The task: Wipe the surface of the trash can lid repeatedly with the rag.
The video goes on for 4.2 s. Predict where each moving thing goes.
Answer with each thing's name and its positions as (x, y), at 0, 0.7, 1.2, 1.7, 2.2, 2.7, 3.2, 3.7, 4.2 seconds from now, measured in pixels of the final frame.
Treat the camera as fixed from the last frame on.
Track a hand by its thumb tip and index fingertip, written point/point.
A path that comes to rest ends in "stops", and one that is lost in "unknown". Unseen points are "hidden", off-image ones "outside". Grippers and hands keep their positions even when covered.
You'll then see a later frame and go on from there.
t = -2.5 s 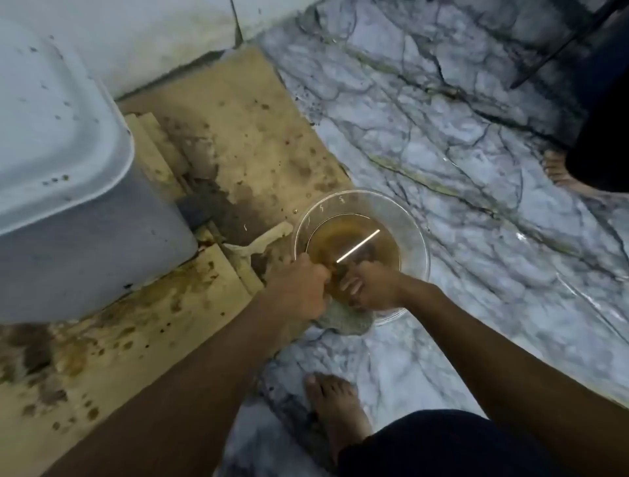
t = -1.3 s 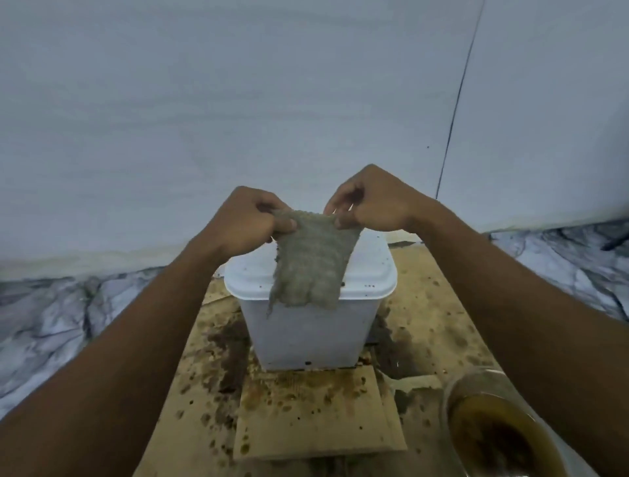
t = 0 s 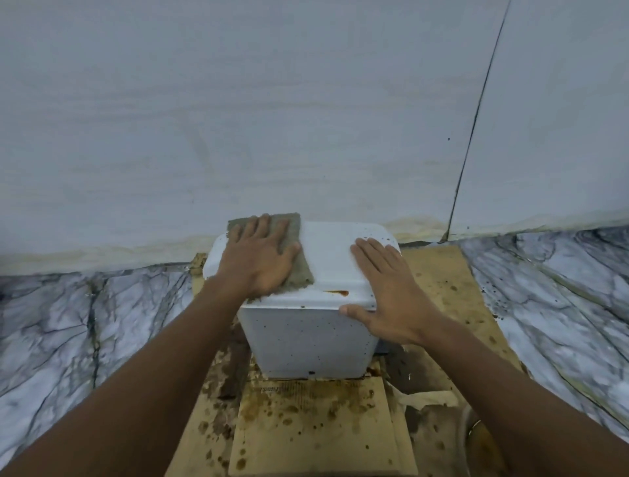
grey-green rag: (272, 251) (281, 247) (240, 259) (247, 252) (307, 272) (317, 272) (301, 270) (311, 272) (293, 270)
left hand: (294, 239)/(284, 216) (305, 237)/(290, 214) (242, 244)/(225, 225) (256, 238)/(230, 220) (336, 284)/(330, 243) (355, 280)/(340, 237) (333, 280)/(321, 237) (347, 281)/(334, 239) (330, 280)/(316, 237)

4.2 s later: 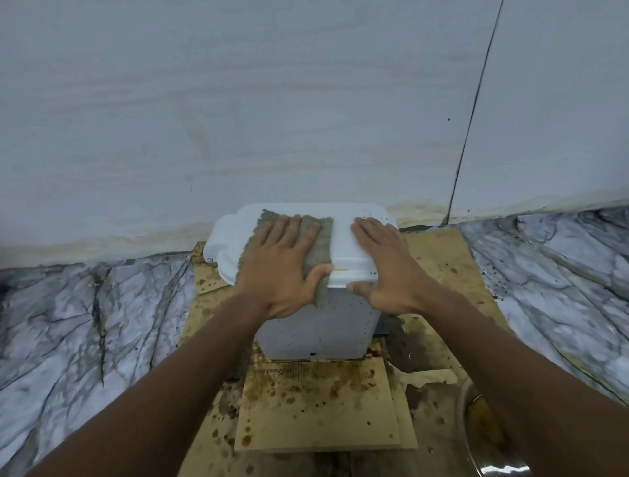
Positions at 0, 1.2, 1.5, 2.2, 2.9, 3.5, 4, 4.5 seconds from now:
grey-green rag: (292, 250) (289, 253) (260, 253) (256, 245) (276, 248) (298, 249) (299, 256) (331, 250)
left hand: (329, 258)/(314, 218) (318, 253)/(301, 229) (278, 275)/(278, 231) (269, 254)/(272, 220) (304, 255)/(294, 221) (337, 256)/(316, 220) (265, 221)/(265, 206) (267, 225)/(265, 207)
right hand: (343, 282)/(354, 218) (341, 280)/(352, 218) (342, 278)/(351, 218) (343, 276)/(353, 216) (340, 279)/(353, 218) (344, 278)/(356, 218) (310, 237)/(320, 191) (308, 243)/(312, 210)

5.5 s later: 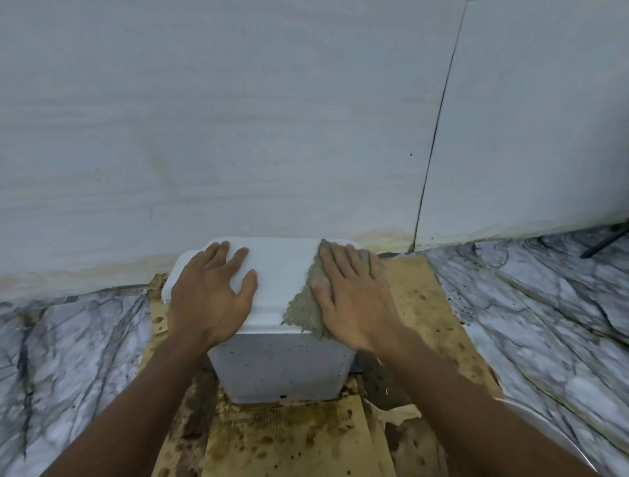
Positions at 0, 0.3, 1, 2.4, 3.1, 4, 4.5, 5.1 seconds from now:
grey-green rag: (330, 287) (321, 282) (325, 293) (340, 299) (342, 298) (338, 293) (333, 288) (340, 285)
left hand: (252, 270)/(242, 248) (252, 267)/(243, 246) (254, 265)/(244, 244) (250, 270)/(241, 248) (248, 268)/(239, 246) (250, 269)/(240, 247) (247, 270)/(237, 251) (248, 272)/(244, 263)
right hand: (316, 276)/(327, 242) (296, 267)/(296, 235) (293, 297)/(298, 250) (308, 316)/(310, 269) (324, 308)/(329, 266) (307, 307)/(307, 259) (301, 299)/(309, 249) (319, 294)/(320, 246)

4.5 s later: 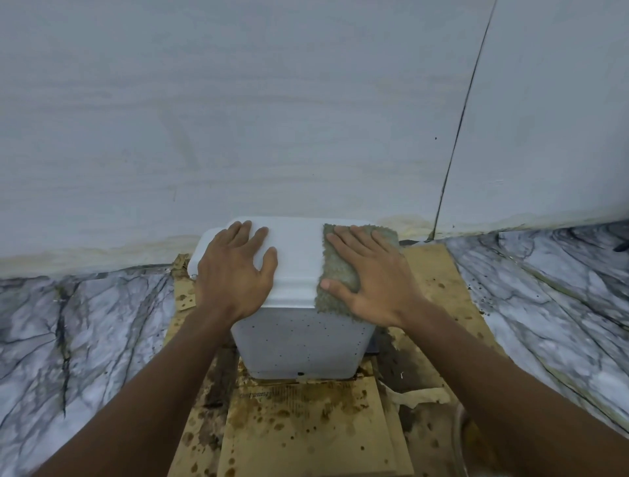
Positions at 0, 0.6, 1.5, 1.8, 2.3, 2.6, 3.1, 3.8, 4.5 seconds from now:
grey-green rag: (354, 268) (361, 264) (349, 265) (345, 259) (337, 270) (332, 261) (291, 265) (311, 269) (302, 239)
white pedal trash can: (297, 297) (297, 296) (293, 298) (297, 294) (302, 297) (297, 297) (305, 300) (322, 304) (325, 286)
left hand: (270, 247)/(260, 229) (271, 249)/(266, 240) (267, 235)/(264, 225) (269, 243)/(268, 241) (302, 235)/(299, 214) (352, 266)/(343, 227) (305, 279)/(296, 245) (328, 280)/(324, 242) (332, 255)/(317, 228)
right hand: (323, 276)/(331, 228) (341, 271)/(341, 226) (317, 278)/(329, 226) (318, 278)/(316, 224) (328, 219)/(322, 208) (364, 241)/(357, 219) (346, 245)/(338, 219) (382, 263)/(376, 234) (359, 234)/(359, 213)

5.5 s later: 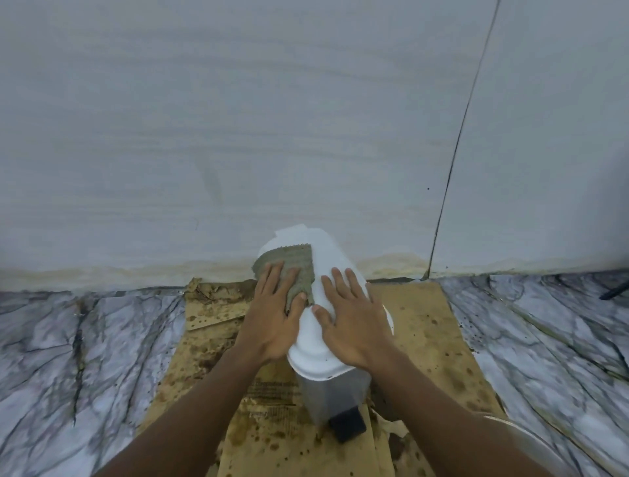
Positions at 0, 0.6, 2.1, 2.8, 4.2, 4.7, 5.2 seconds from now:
grey-green rag: (286, 272) (330, 289) (300, 303) (301, 304) (303, 305) (270, 301) (295, 302)
white pedal trash can: (322, 327) (343, 320) (320, 325) (320, 324) (321, 323) (297, 322) (311, 325)
left hand: (301, 290)/(294, 263) (359, 317)/(340, 273) (327, 323)/(320, 280) (324, 323)/(315, 281) (326, 325)/(317, 285) (286, 314)/(281, 272) (331, 323)/(319, 276)
right hand: (316, 302)/(325, 270) (363, 286)/(357, 264) (335, 294)/(334, 270) (335, 294)/(335, 270) (332, 291)/(333, 268) (299, 290)/(304, 266) (325, 297)/(322, 271)

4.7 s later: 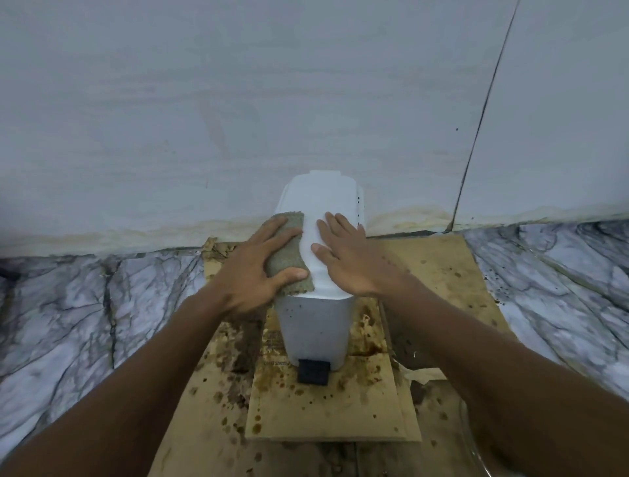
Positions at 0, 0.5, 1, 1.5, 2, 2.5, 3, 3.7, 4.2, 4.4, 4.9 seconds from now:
grey-green rag: (287, 254) (314, 255) (310, 253) (306, 254) (304, 255) (307, 259) (285, 271) (287, 233) (281, 251) (284, 242) (265, 245)
white pedal trash can: (317, 275) (332, 278) (331, 276) (330, 277) (330, 272) (333, 270) (324, 277) (318, 263) (316, 266) (315, 263) (297, 261)
left hand: (305, 266)/(298, 223) (354, 275)/(339, 226) (353, 273)/(334, 226) (347, 274)/(332, 229) (327, 272)/(312, 226) (351, 274)/(336, 234) (309, 292)/(306, 244) (305, 240)/(301, 203) (313, 265)/(310, 228) (302, 255)/(302, 220) (284, 264)/(281, 216)
right hand: (318, 242)/(322, 217) (347, 249)/(342, 222) (342, 247)/(339, 221) (344, 248)/(339, 223) (341, 241)/(333, 218) (332, 214)/(322, 193) (323, 222)/(316, 198) (335, 199)/(329, 185) (323, 206)/(319, 187) (326, 201)/(323, 183) (320, 204)/(325, 183)

